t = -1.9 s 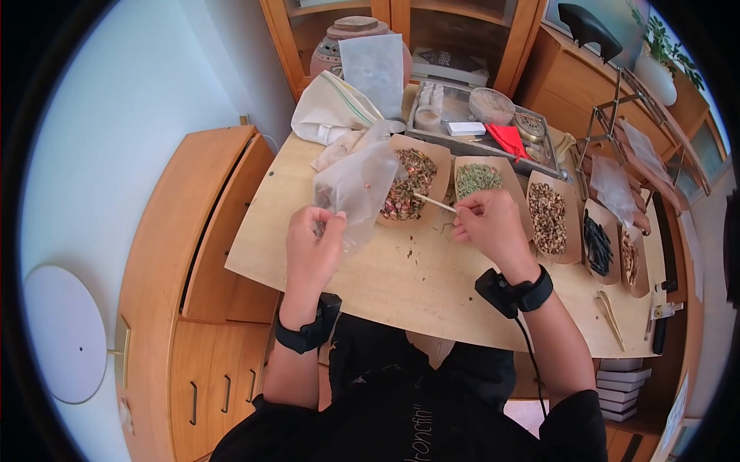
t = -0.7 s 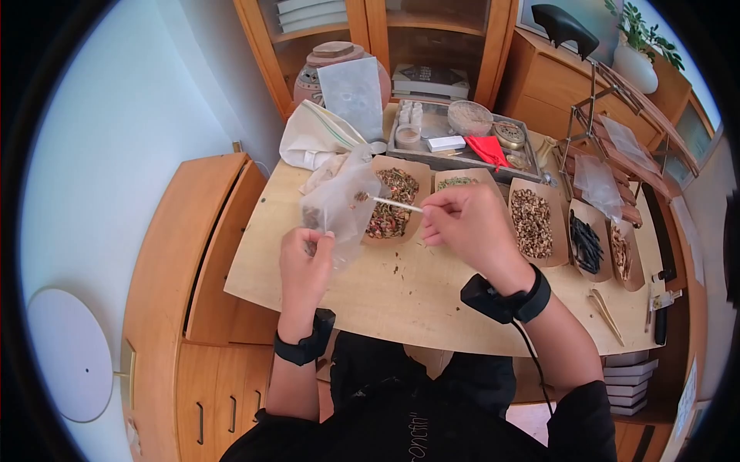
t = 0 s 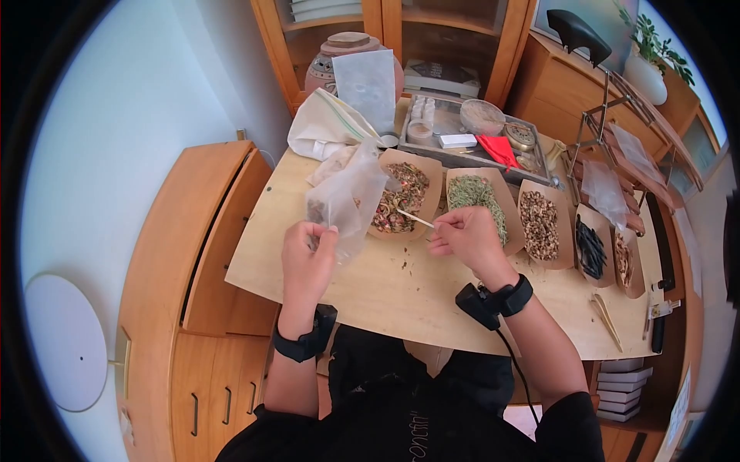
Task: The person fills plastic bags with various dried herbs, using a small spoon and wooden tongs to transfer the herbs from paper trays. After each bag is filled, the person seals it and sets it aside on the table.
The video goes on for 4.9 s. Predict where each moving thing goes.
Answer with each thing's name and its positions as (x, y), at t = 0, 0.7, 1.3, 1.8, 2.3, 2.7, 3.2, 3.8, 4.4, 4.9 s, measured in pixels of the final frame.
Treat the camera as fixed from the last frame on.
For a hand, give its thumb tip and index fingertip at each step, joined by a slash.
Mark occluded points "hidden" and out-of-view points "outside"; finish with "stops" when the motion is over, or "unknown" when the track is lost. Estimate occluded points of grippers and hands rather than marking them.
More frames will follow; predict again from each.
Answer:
translucent plastic bag: (347, 201) (343, 201) (346, 199) (345, 199) (340, 200) (343, 200) (351, 199) (337, 190) (337, 195) (348, 194)
small long-handled spoon: (416, 219) (427, 201) (421, 181) (411, 218) (415, 209) (430, 190) (400, 191) (457, 195) (434, 198) (425, 194)
left hand: (331, 230)/(324, 238) (327, 229)/(321, 237) (330, 230)/(323, 238) (328, 231)/(321, 238) (324, 228)/(318, 236) (330, 229)/(322, 237) (330, 229)/(327, 228) (307, 208)/(348, 191) (311, 219)/(312, 216) (327, 220)/(320, 219)
right hand: (439, 224)/(436, 229) (457, 210)/(450, 215) (460, 202)/(453, 204) (434, 223)/(431, 228) (445, 216)/(439, 220) (465, 200)/(459, 205) (442, 218)/(440, 212) (485, 213)/(481, 211) (457, 207)/(456, 213) (446, 200)/(442, 205)

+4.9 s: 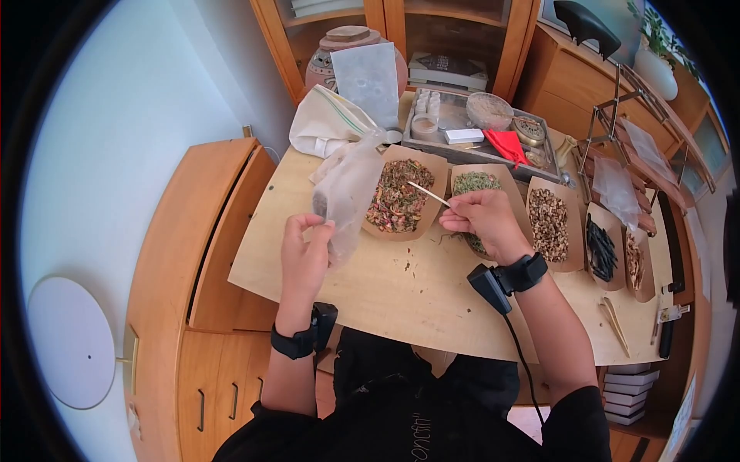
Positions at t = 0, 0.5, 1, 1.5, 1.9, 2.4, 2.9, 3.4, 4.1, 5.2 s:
small long-handled spoon: (429, 193) (446, 173) (450, 188) (418, 222) (417, 214) (422, 184) (452, 197) (419, 208) (438, 186) (424, 206)
left hand: (327, 221)/(320, 219) (342, 220)/(328, 218) (344, 222)/(328, 220) (335, 227)/(323, 224) stops
right hand: (451, 199)/(447, 204) (481, 186)/(474, 192) (481, 204)/(479, 203) (444, 225)/(439, 227) (445, 219)/(440, 223) (466, 194)/(458, 200) (480, 204)/(477, 207) (444, 215)/(437, 219) (470, 201)/(464, 206) (443, 209)/(440, 213)

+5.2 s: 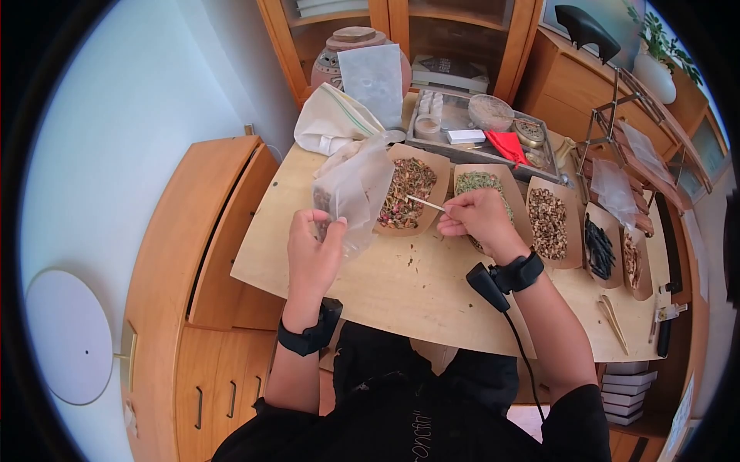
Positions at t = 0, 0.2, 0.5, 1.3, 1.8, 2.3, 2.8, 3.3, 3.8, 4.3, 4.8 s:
small long-handled spoon: (427, 203) (428, 200) (438, 191) (446, 203) (416, 215) (430, 203) (405, 194) (432, 202) (426, 198) (431, 192) (424, 189)
right hand: (446, 206)/(442, 209) (452, 204)/(448, 207) (468, 199)/(462, 203) (474, 209)/(474, 209) (439, 219)/(435, 222) (458, 210)/(451, 215) (446, 206)/(442, 203) (458, 208)/(455, 209) (449, 201)/(445, 204) (460, 196)/(456, 202) (460, 196)/(456, 199)

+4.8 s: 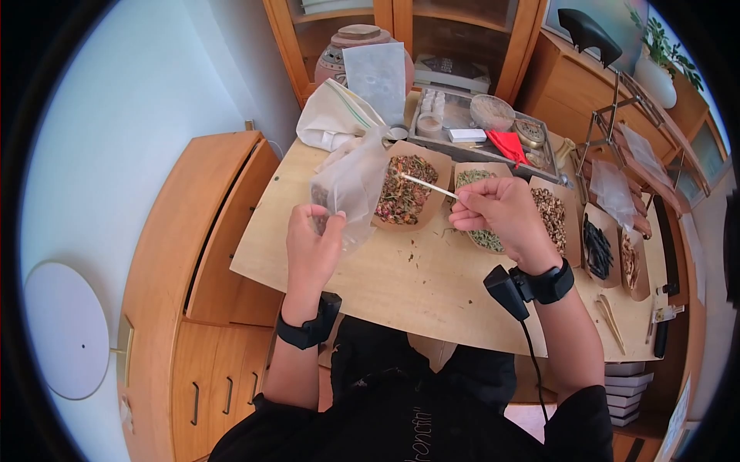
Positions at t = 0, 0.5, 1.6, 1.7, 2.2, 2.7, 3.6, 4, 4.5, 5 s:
small long-handled spoon: (427, 185) (409, 188) (432, 193) (439, 187) (431, 174) (423, 212) (423, 178) (447, 181) (425, 189) (437, 181)
right hand: (462, 192)/(458, 196) (445, 200)/(444, 195) (460, 200)/(456, 206) (467, 194)/(461, 202) (469, 191)/(463, 193) (444, 214)/(440, 217) (462, 188)/(456, 191) (475, 188)/(470, 188) (448, 192)/(444, 196) (469, 188)/(463, 193)

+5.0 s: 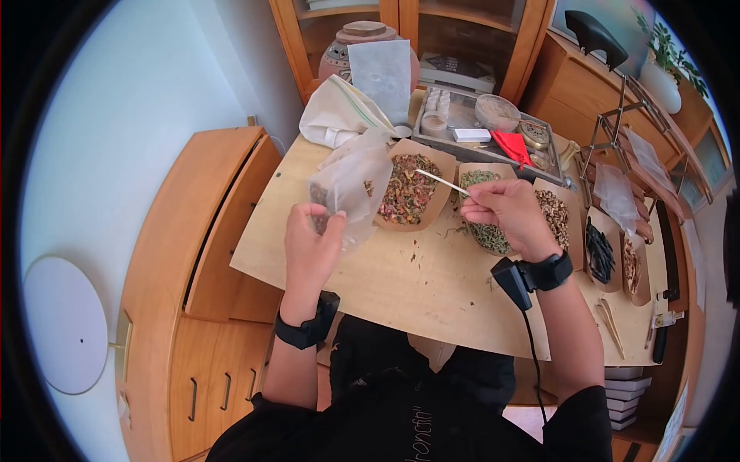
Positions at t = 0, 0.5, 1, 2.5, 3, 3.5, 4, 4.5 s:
small long-handled spoon: (442, 181) (416, 185) (433, 200) (448, 201) (424, 206) (431, 199) (420, 187) (428, 204)
right hand: (474, 189)/(468, 193) (453, 199)/(448, 199) (460, 204)/(456, 208) (476, 205)/(473, 208) (450, 206)/(446, 210) (462, 204)/(456, 208) (458, 191)/(454, 192) (457, 205)/(456, 211)

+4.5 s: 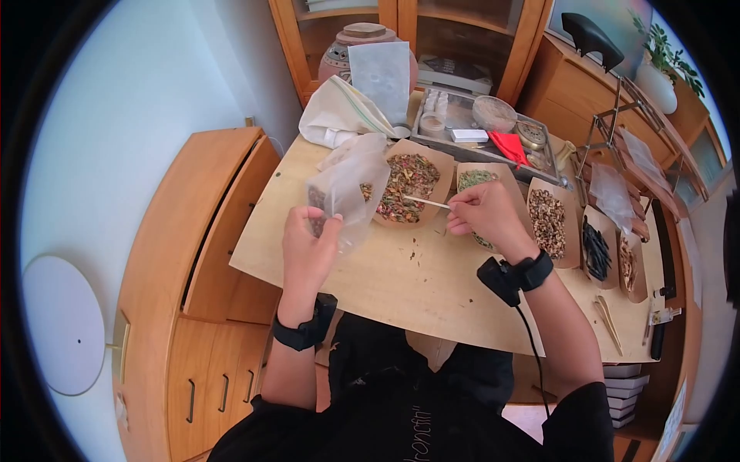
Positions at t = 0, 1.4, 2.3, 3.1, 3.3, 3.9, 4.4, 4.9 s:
translucent plastic bag: (348, 189) (365, 192) (318, 185) (352, 194) (351, 195) (358, 199) (358, 197) (357, 208)
small long-handled spoon: (427, 202) (429, 162) (450, 201) (441, 218) (449, 219) (444, 209) (484, 187) (497, 183)
left hand: (334, 218)/(319, 217) (340, 217)/(335, 216) (291, 203)/(321, 193) (327, 215)/(321, 216) (323, 216)/(320, 218) (343, 227)/(331, 234) (340, 225)/(329, 233) (315, 216)/(314, 217)
right hand: (455, 204)/(454, 210) (474, 193)/(471, 184) (480, 220)/(476, 214) (468, 232)/(466, 228) (478, 232)/(476, 232) (469, 230)/(467, 229) (505, 222)/(507, 215) (523, 217)/(525, 212)

